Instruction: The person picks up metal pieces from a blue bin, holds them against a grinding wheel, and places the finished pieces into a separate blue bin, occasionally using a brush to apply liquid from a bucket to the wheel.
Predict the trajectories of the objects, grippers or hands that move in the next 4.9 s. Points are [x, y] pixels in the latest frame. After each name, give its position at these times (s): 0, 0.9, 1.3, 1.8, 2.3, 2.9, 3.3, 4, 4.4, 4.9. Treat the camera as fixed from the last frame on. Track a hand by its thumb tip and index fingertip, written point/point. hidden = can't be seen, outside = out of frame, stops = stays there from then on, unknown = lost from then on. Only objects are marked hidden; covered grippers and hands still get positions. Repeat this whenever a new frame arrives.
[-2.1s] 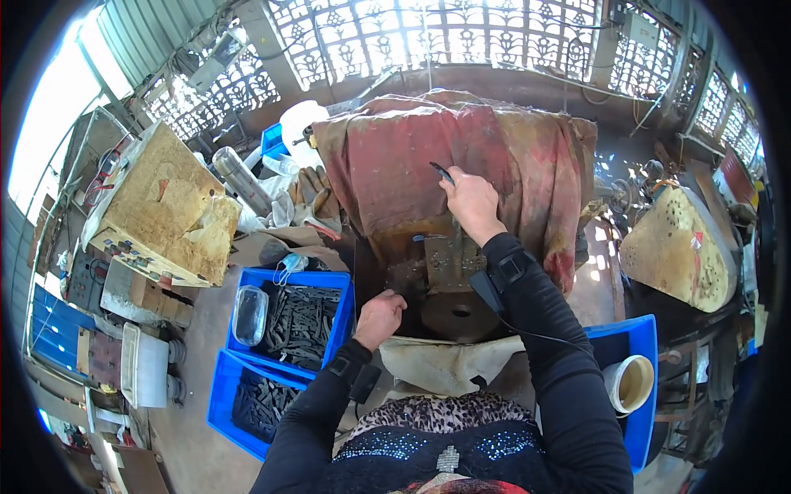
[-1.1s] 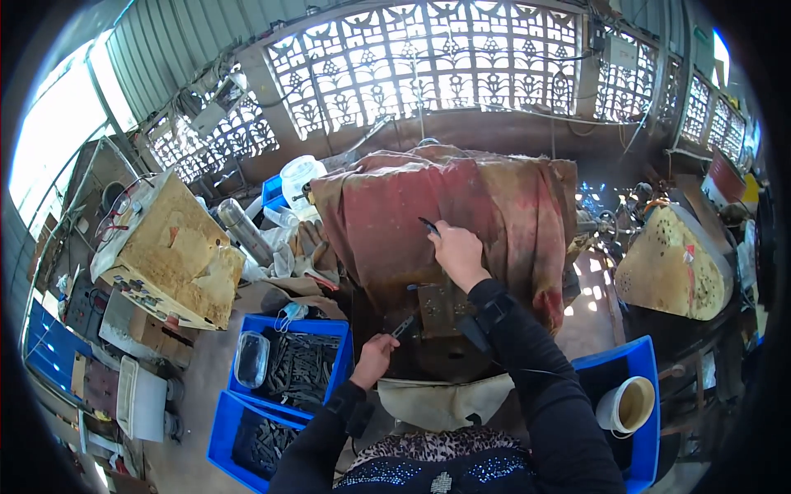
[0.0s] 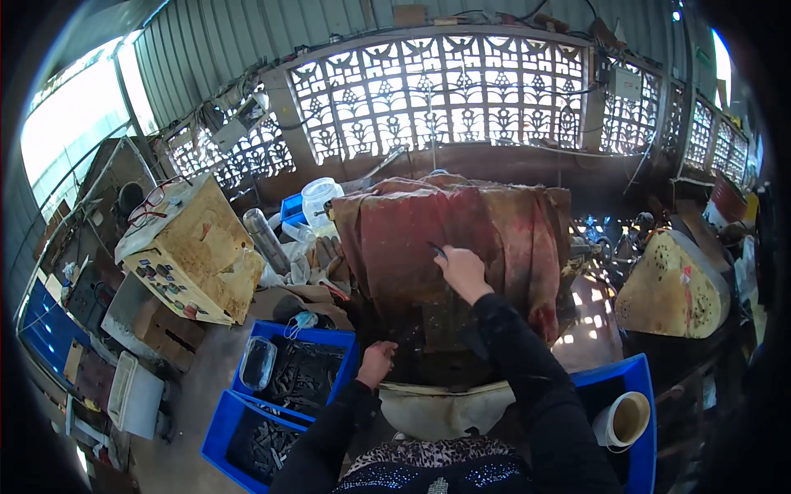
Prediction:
bunch of dark metal strips: [440, 251] [449, 432] [465, 414] [486, 372] [483, 354] [492, 350] [485, 381] [459, 429] stops
hinged metal clamp plate with lever handle: [450, 324] [459, 362] [456, 362] [459, 366] [459, 366] [459, 366] [459, 366] [458, 366] [457, 364] [452, 362]
flat dark metal strip: [400, 341] hidden hidden [443, 339] [448, 341] [452, 338] [438, 331] [448, 342] stops
left hand: [390, 359]/[399, 349] [405, 358]/[414, 351] [416, 351]/[415, 352] [418, 353]/[417, 355] [439, 353]/[433, 355] [438, 366]/[450, 352] [421, 343]/[432, 333] [425, 346]/[441, 340] stops
right hand: [439, 259]/[447, 258] [455, 439]/[446, 428] [456, 425]/[454, 418] [480, 375]/[472, 366] [477, 348]/[475, 341] [488, 349]/[485, 341] [477, 392]/[474, 381] [453, 437]/[453, 423] [459, 436]/[455, 424] [465, 435]/[457, 424]

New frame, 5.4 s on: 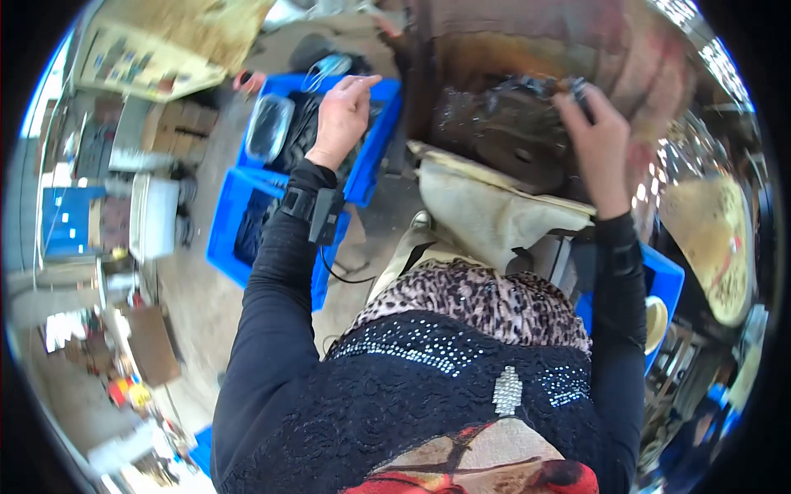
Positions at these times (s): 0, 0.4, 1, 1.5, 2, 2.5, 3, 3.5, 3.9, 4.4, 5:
bunch of dark metal strips: [581, 101] [595, 12] [612, 6] [600, 140] [593, 153] [591, 153] [596, 155] [594, 151] [596, 149] [581, 149] [573, 144]
hinged metal clamp plate with lever handle: [525, 109] [543, 103] [553, 97] [549, 108] stops
flat dark metal strip: hidden hidden hidden hidden hidden hidden hidden hidden [353, 146] [414, 58] [491, 86]
left hand: [369, 96]/[381, 85] [294, 189]/[298, 180] [284, 200]/[287, 192] [330, 174]/[328, 174] [337, 182]/[337, 177] [329, 151]/[327, 147] [323, 151]/[324, 137] [332, 142]/[333, 120] [353, 149]/[352, 146] [414, 87]/[420, 78] [476, 116]/[485, 93]
right hand: [561, 99]/[566, 87] [579, 18]/[578, 13] [596, 14]/[593, 8] [588, 143]/[587, 144] [581, 160]/[580, 160] [578, 159]/[578, 159] [582, 161]/[581, 159] [581, 158]/[580, 155] [582, 155]/[582, 154] [571, 162]/[571, 163] [560, 153]/[564, 160]

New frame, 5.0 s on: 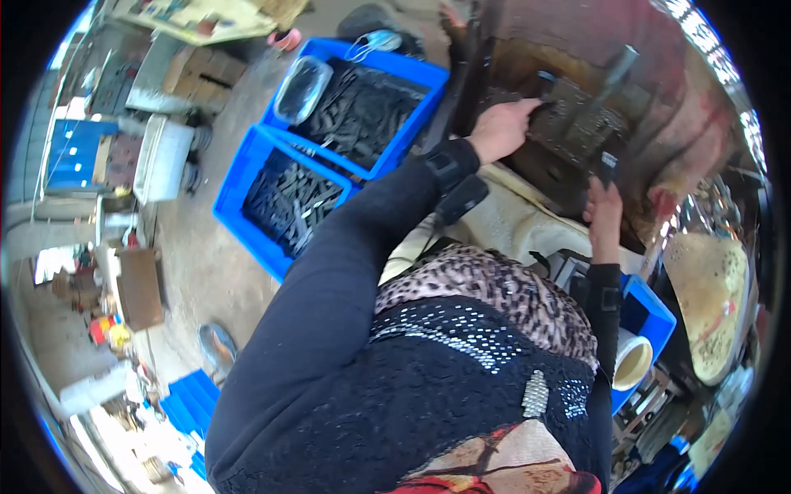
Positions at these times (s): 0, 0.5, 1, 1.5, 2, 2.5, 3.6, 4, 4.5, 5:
bunch of dark metal strips: [606, 172] [602, 174] [605, 180] [693, 119] [647, 211] [635, 306] [628, 287] [622, 253] [648, 196] [681, 88]
hinged metal clamp plate with lever handle: [578, 121] [578, 121] [578, 121] [578, 121] [578, 121] [578, 121] [578, 121] [578, 121] [578, 121] [587, 141]
flat dark metal strip: [544, 99] [533, 110] [543, 115] [544, 134] hidden hidden hidden hidden hidden hidden
left hand: [523, 124]/[537, 104] [519, 125]/[531, 108] [522, 135]/[542, 126] [512, 145]/[534, 144] [502, 146]/[513, 143] [496, 130]/[507, 134] [502, 123]/[510, 126] [502, 135]/[511, 136] [501, 139]/[514, 139] [505, 156]/[518, 157]
right hand: [592, 177]/[593, 185] [590, 179]/[592, 187] [595, 185]/[595, 191] [678, 117]/[675, 124] [638, 218]/[640, 225] [622, 308]/[621, 313] [612, 289]/[615, 292] [606, 260]/[609, 263] [629, 198]/[635, 203] [669, 100]/[675, 103]

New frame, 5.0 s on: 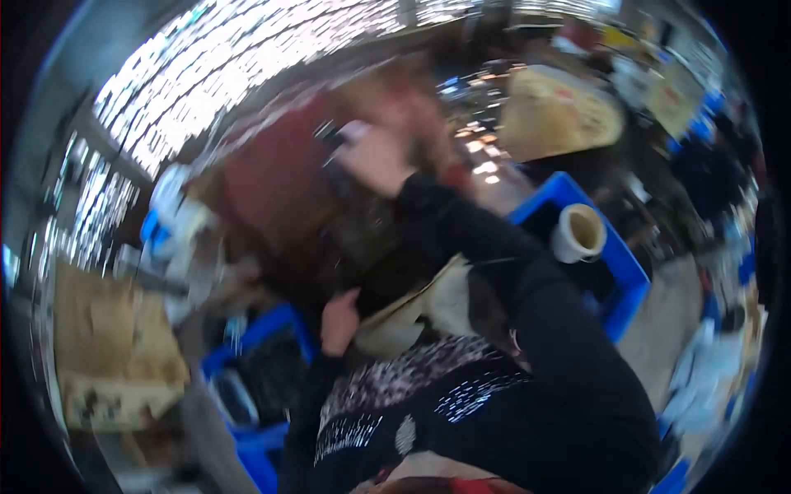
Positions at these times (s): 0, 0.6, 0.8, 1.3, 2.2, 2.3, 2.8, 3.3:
bunch of dark metal strips: [334, 136] [315, 162] [314, 162] [311, 164] [315, 159] [326, 164] [433, 298] [441, 294]
hinged metal clamp plate with lever handle: [367, 228] [364, 232] [365, 232] [364, 235] [366, 231] [368, 230] [391, 253] [393, 264]
flat dark metal strip: hidden [350, 287] [350, 286] [353, 290] [347, 283] [346, 278] [342, 253] [354, 261]
left hand: [349, 305]/[356, 294] [348, 305]/[355, 296] [349, 305]/[356, 297] [351, 309]/[357, 301] [346, 303]/[353, 293] [343, 302]/[350, 290] [338, 276]/[340, 272] [352, 282]/[351, 287]
right hand: [339, 155]/[345, 146] [311, 174]/[320, 159] [312, 173]/[322, 161] [309, 175]/[319, 163] [312, 169]/[326, 161] [322, 177]/[335, 169] [429, 303]/[429, 292] [438, 308]/[438, 306]

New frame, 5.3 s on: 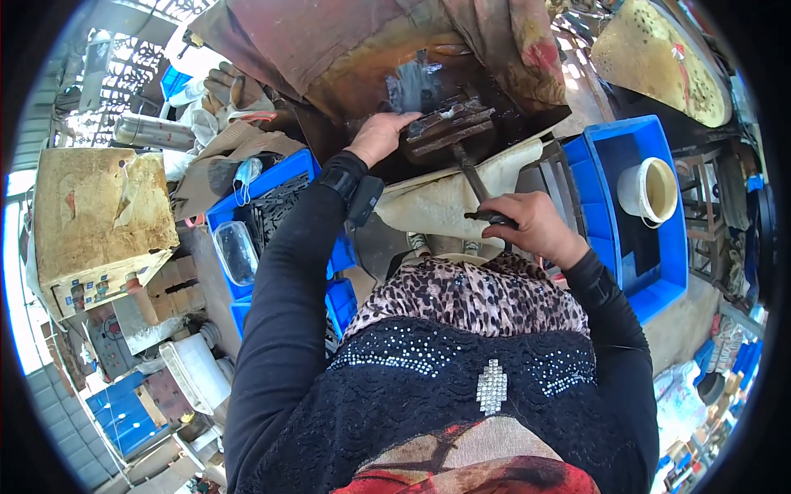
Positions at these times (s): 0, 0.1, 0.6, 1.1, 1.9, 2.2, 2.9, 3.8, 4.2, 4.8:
bunch of dark metal strips: [493, 219] [489, 227] [468, 121] outside [445, 41] [480, 105] [556, 123] [634, 292] [627, 292] [659, 195]
hinged metal clamp plate with lever handle: [450, 131] [452, 130] [431, 98] [425, 85] stops
left hand: [401, 128]/[421, 115] [398, 129]/[418, 117] [388, 155]/[389, 134] [401, 157]/[403, 145] [407, 157]/[407, 149] [444, 120]/[449, 124] [554, 117]/[563, 122] [441, 116]/[435, 96] [437, 116]/[432, 97] [444, 123]/[442, 104]
right hand: [489, 233]/[486, 208] [494, 238]/[488, 217] [460, 134]/[458, 109] [386, 1]/outside [443, 60]/[456, 56] [477, 124]/[479, 131] [562, 154]/[561, 137] [636, 298]/[635, 306] [629, 298]/[626, 306] [664, 215]/[654, 212]

